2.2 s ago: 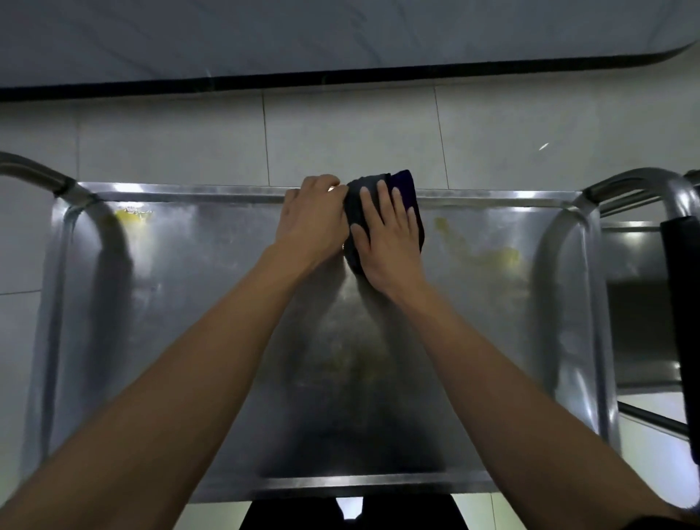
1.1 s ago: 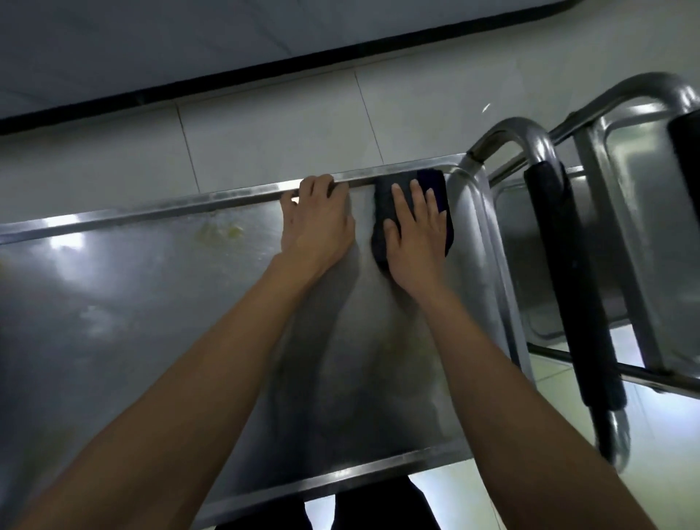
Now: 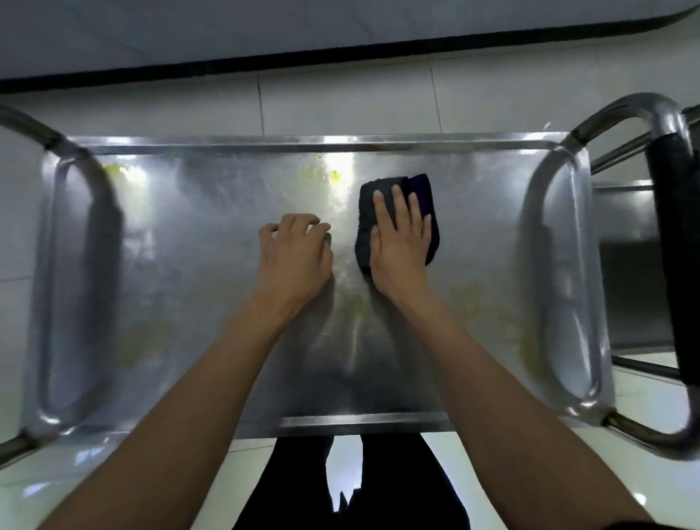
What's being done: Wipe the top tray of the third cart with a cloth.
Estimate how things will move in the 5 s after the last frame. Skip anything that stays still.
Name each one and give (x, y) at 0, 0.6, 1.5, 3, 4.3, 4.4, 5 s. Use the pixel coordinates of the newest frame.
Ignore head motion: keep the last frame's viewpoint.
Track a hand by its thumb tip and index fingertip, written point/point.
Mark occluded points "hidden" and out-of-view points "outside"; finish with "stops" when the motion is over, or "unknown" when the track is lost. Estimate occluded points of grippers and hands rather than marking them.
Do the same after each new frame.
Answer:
folded dark gray and purple cloth: (397, 224) (361, 242) (571, 268) (421, 339) (421, 390) (384, 394) (425, 406)
left hand: (322, 242)/(324, 230) (308, 266)/(307, 265) (457, 294)/(448, 284) (360, 375)/(359, 364) (326, 425)/(328, 412) (302, 431)/(307, 418) (371, 420)/(371, 403)
right hand: (379, 228)/(383, 194) (345, 246)/(347, 210) (556, 267)/(564, 234) (405, 340)/(407, 305) (401, 397)/(410, 359) (360, 403)/(370, 362) (408, 413)/(413, 376)

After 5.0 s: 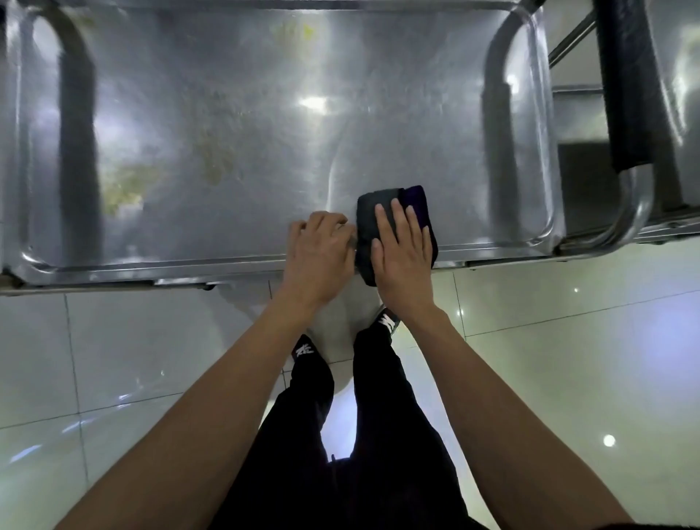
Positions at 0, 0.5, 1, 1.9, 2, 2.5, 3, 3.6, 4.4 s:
folded dark gray and purple cloth: (396, 234) (525, 221) (513, 166) (417, 47) (414, 39) (402, 40) (277, 42) (101, 37) (211, 70)
left hand: (345, 241)/(346, 234) (463, 200)/(463, 183) (439, 184)/(433, 175) (381, 106)/(376, 111) (380, 103)/(375, 108) (343, 83)/(340, 82) (201, 81)/(204, 76) (60, 102)/(52, 85) (151, 115)/(154, 107)
right hand: (380, 241)/(384, 209) (510, 223)/(523, 193) (495, 163)/(505, 131) (401, 41)/(402, 14) (398, 35)/(399, 8) (391, 50)/(388, 7) (265, 49)/(260, 6) (86, 48)/(68, 7) (199, 74)/(188, 38)

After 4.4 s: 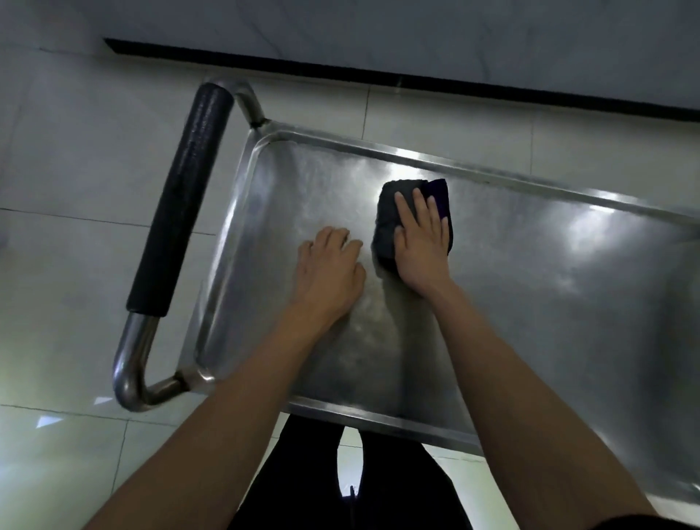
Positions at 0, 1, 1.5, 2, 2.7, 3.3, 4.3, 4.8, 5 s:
folded dark gray and purple cloth: (412, 226) (376, 259) (245, 227) (325, 264) (450, 331) (280, 296) (371, 337) (452, 362) (412, 367)
left hand: (355, 264)/(353, 249) (291, 289)/(290, 271) (207, 288)/(204, 263) (261, 297)/(259, 278) (354, 344)/(351, 323) (219, 355)/(217, 329) (288, 331)/(291, 313) (357, 289)/(361, 272) (338, 286)/(346, 271)
right hand: (401, 228)/(401, 194) (360, 267)/(366, 231) (231, 238)/(224, 203) (310, 270)/(310, 234) (433, 332)/(449, 298) (262, 306)/(266, 269) (357, 342)/(358, 307) (438, 366)/(445, 331) (398, 371)/(408, 335)

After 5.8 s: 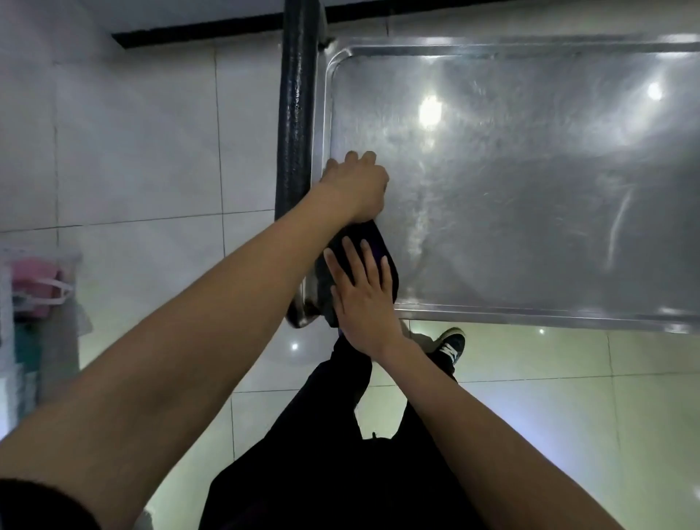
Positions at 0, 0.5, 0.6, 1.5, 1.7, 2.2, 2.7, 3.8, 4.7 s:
folded dark gray and purple cloth: (358, 269) (462, 275) (499, 276) (630, 241) (653, 218) outside outside outside outside
left hand: (370, 188)/(372, 186) (414, 188)/(413, 187) (444, 191)/(443, 189) (549, 222)/(545, 211) (563, 207)/(556, 199) (695, 177)/(686, 166) outside outside outside
right hand: (337, 290)/(335, 252) (445, 288)/(444, 252) (485, 288)/(484, 253) (616, 245)/(624, 212) (640, 219)/(654, 185) outside outside outside outside

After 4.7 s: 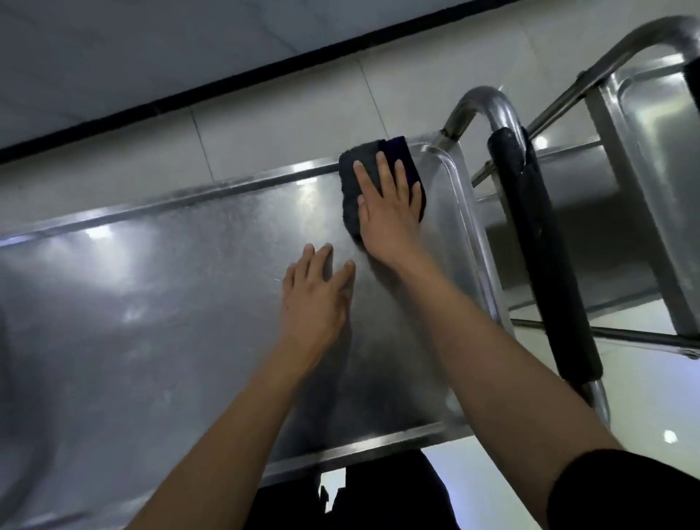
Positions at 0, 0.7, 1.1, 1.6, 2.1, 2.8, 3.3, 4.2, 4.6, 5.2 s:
folded dark gray and purple cloth: (382, 188) (392, 283) (397, 434) (379, 384) (319, 205) (334, 300) (331, 455) (258, 206) (255, 234) (272, 466)
left hand: (340, 289)/(346, 264) (336, 352)/(328, 315) (334, 356)/(328, 317) (306, 335)/(304, 310) (284, 316)/(284, 307) (270, 348)/(268, 317) (260, 404)/(258, 364) (226, 355)/(227, 334) (218, 358)/(224, 327) (192, 421)/(193, 384)
right hand: (365, 197)/(363, 163) (376, 291)/(376, 255) (382, 448)/(384, 404) (363, 389)/(365, 349) (302, 217)/(301, 181) (317, 312)/(316, 275) (314, 470)/(318, 425) (239, 217)/(236, 180) (237, 245)/(234, 210) (256, 483)/(259, 440)

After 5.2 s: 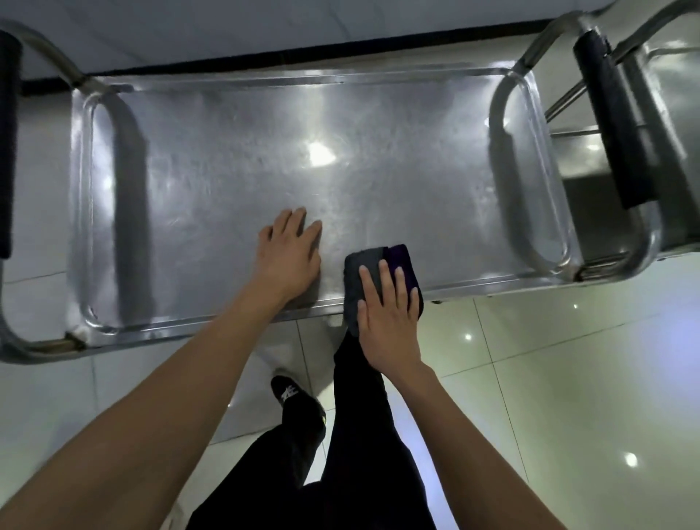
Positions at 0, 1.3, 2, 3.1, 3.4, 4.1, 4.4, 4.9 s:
folded dark gray and purple cloth: (382, 288) (320, 95) (308, 287) (263, 89) (265, 126) (248, 285) (240, 222) (212, 88)
left hand: (314, 247)/(314, 221) (288, 203)/(294, 187) (245, 251)/(248, 223) (224, 206)/(227, 192) (221, 203)/(223, 193) (182, 233)/(194, 216) (165, 204)/(175, 200) (163, 214)/(173, 204)
right hand: (367, 301)/(371, 268) (305, 104)/(304, 73) (293, 297)/(299, 263) (246, 98)/(243, 67) (249, 136)/(246, 105) (232, 298)/(237, 263) (220, 230)/(224, 197) (192, 94)/(190, 63)

